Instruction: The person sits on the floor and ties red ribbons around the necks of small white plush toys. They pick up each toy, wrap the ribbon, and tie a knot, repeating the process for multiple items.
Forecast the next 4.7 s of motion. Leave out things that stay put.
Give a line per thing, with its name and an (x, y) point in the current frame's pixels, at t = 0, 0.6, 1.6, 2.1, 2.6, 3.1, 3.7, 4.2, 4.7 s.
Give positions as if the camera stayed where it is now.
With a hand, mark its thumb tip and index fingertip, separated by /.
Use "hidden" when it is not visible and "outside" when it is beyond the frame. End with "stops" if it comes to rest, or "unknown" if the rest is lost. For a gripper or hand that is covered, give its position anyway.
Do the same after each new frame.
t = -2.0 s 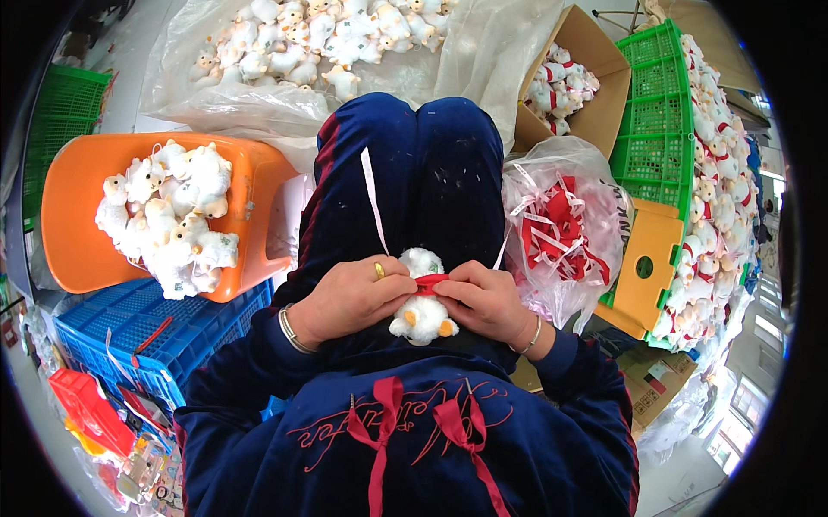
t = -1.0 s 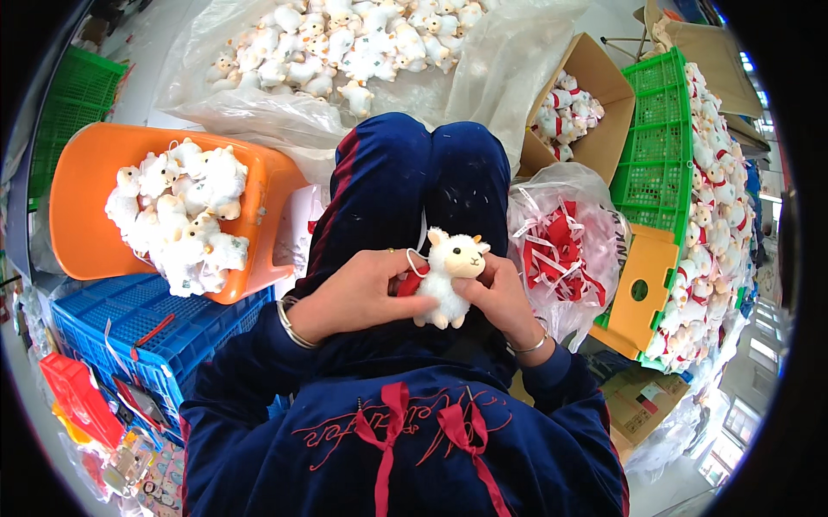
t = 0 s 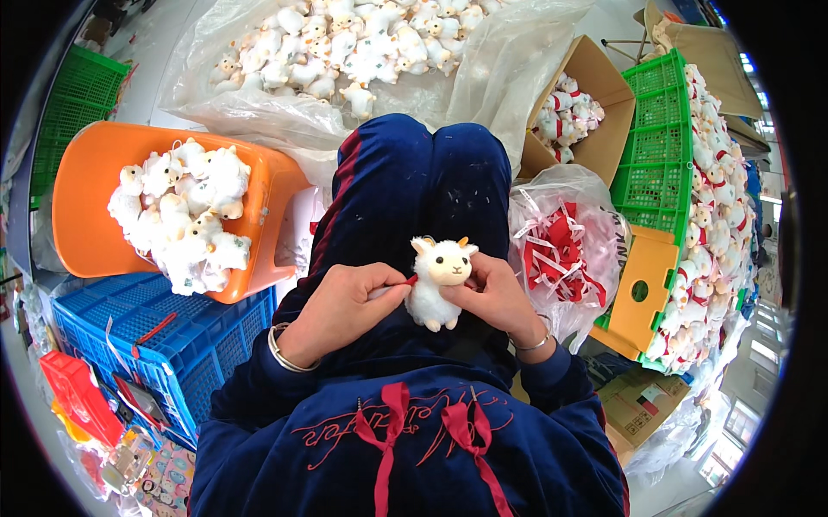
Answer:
small white plush sheep: (439, 282) (430, 262) (437, 151) (449, 158) (463, 166) (466, 173) stops
red ribbon with pink ends: (409, 280) (408, 263) (437, 134) (448, 145) (479, 160) (481, 150) (488, 141) (489, 132) (492, 133)
left hand: (406, 293)/(400, 290) (419, 270)/(407, 259) (426, 142)/(423, 136) (441, 145)/(439, 146) (460, 145)/(472, 138) (472, 132)/(472, 137) (473, 145)/(472, 141) (484, 150)/(484, 140) (477, 146)/(470, 145)
right hand: (441, 289)/(437, 270) (448, 269)/(450, 262) (451, 138)/(455, 130) (461, 159)/(459, 149) (475, 157)/(474, 144) (477, 149)/(479, 142) (491, 145)/(487, 142) (485, 136)/(485, 135) (533, 115)/(525, 97)

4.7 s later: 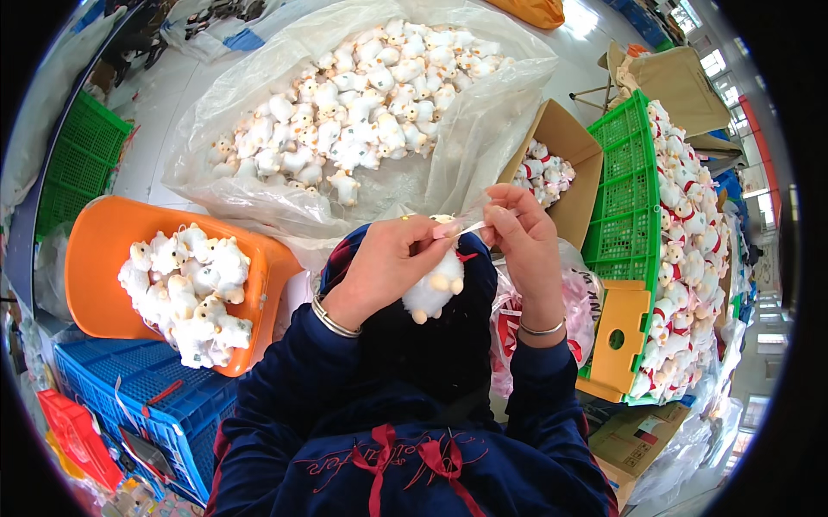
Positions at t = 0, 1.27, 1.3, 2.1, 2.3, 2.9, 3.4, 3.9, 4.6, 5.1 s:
small white plush sheep: (435, 271) (435, 253) (435, 253) (432, 261) (429, 263) stops
red ribbon with pink ends: (457, 231) (438, 237) (438, 237) (427, 244) (423, 252) (433, 246) (433, 256) (438, 248) (432, 248) (428, 253)
left hand: (444, 245)/(439, 243) (438, 243)/(446, 227) (438, 242)/(445, 227) (436, 243)/(436, 232) (435, 251)/(436, 240) (428, 251)/(431, 240) (429, 261)/(433, 249) (425, 261)/(428, 249) (419, 264)/(424, 250) (412, 267)/(411, 260)
right hand: (491, 212)/(484, 195) (469, 215)/(461, 232) (469, 214)/(460, 231) (439, 237)/(440, 229) (438, 245)/(434, 237) (449, 242)/(440, 227) (442, 257)/(442, 250) (467, 247)/(466, 237) (438, 253)/(444, 244) (453, 253)/(462, 258)

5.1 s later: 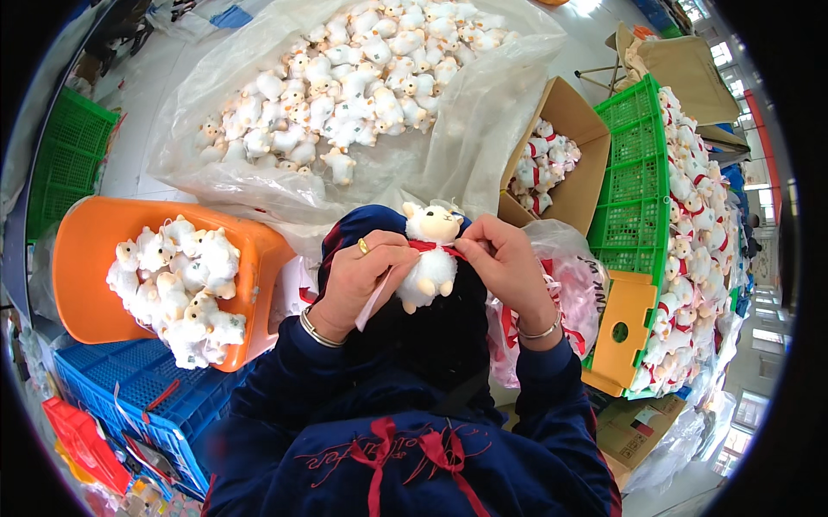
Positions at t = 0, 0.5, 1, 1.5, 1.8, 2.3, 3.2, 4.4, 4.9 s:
small white plush sheep: (428, 257) (408, 256) (417, 256) (417, 257) (418, 255) (426, 252) (427, 257) (420, 262) (422, 262)
red ribbon with pink ends: (430, 246) (414, 263) (412, 248) (418, 252) (424, 255) (432, 247) (441, 246) (440, 254) (434, 253)
left hand: (413, 261)/(412, 254) (405, 261)/(415, 247) (396, 248)/(414, 262) (417, 260)/(421, 246) (422, 261)/(420, 249) (422, 262)/(424, 252) (428, 251)/(427, 244) (425, 261)/(430, 249) (426, 263)/(431, 252)
right hand: (457, 246)/(466, 251) (412, 261)/(416, 251) (427, 254)/(427, 239) (426, 258)/(427, 245) (428, 259)/(426, 249) (441, 247)/(441, 243) (443, 252)/(441, 248) (442, 261)/(440, 249) (440, 253)/(440, 254)

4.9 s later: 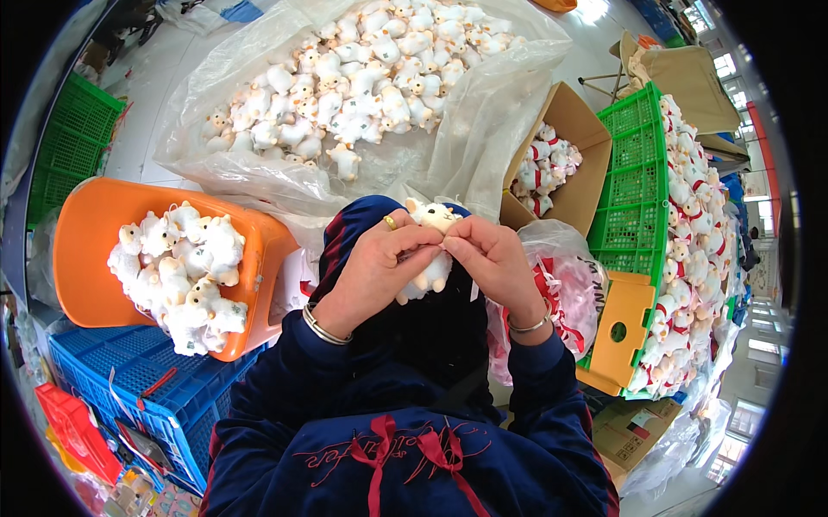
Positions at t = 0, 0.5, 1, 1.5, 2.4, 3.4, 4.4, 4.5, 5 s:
right hand: (447, 243)/(446, 245) (456, 239)/(462, 244) (437, 260)/(445, 255) (453, 253)/(449, 262) (459, 244)/(448, 250) (459, 243)/(459, 239) (460, 239)/(457, 253) (461, 242)/(458, 255) (464, 244)/(462, 258)

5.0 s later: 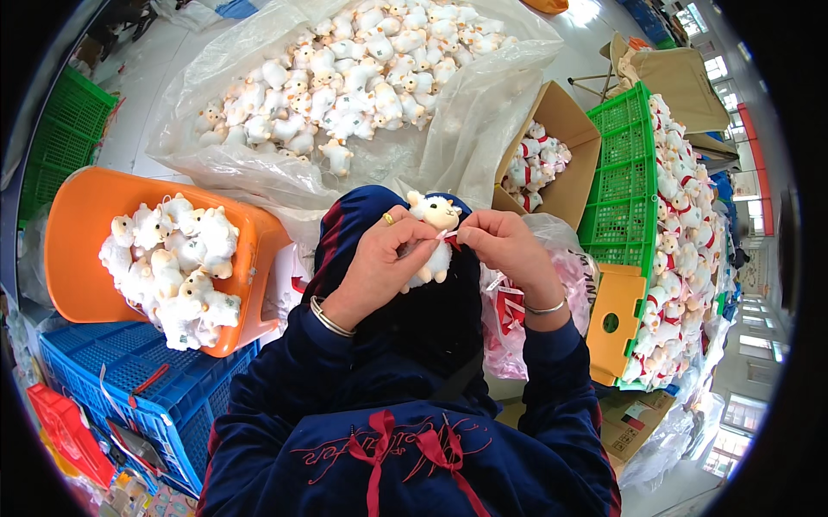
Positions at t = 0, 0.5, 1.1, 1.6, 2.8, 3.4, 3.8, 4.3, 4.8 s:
right hand: (459, 233)/(457, 247) (461, 239)/(464, 238) (442, 227)/(451, 226) (450, 253)/(449, 254) (447, 225)/(452, 230) (451, 240)/(452, 233) (450, 242)/(452, 238) (446, 234)/(450, 227) (443, 238)/(444, 231)

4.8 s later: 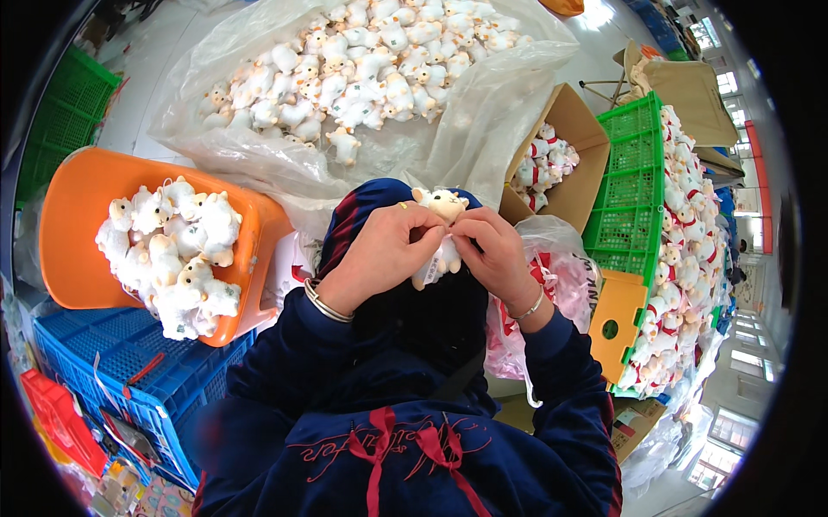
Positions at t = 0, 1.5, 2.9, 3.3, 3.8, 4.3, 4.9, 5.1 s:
small white plush sheep: (440, 237) (440, 239) (439, 239) (438, 240) (438, 240) (430, 240) (424, 250) (427, 249)
red ribbon with pink ends: (445, 235) (446, 238) (446, 235) (447, 240) (444, 238) (435, 244) (420, 257) (424, 257)
left hand: (440, 233)/(438, 231) (436, 245)/(427, 238) (441, 242)/(430, 236) (431, 242)/(422, 236) (426, 240)/(425, 232) (419, 249)/(415, 239) (416, 231)/(403, 256) (431, 261)/(410, 259)
right hand: (455, 237)/(456, 229) (458, 243)/(460, 234) (450, 240)/(453, 236) (451, 247)/(454, 242) (455, 249)/(453, 242) (436, 261)/(442, 254) (469, 251)/(453, 244) (438, 250)/(449, 233)

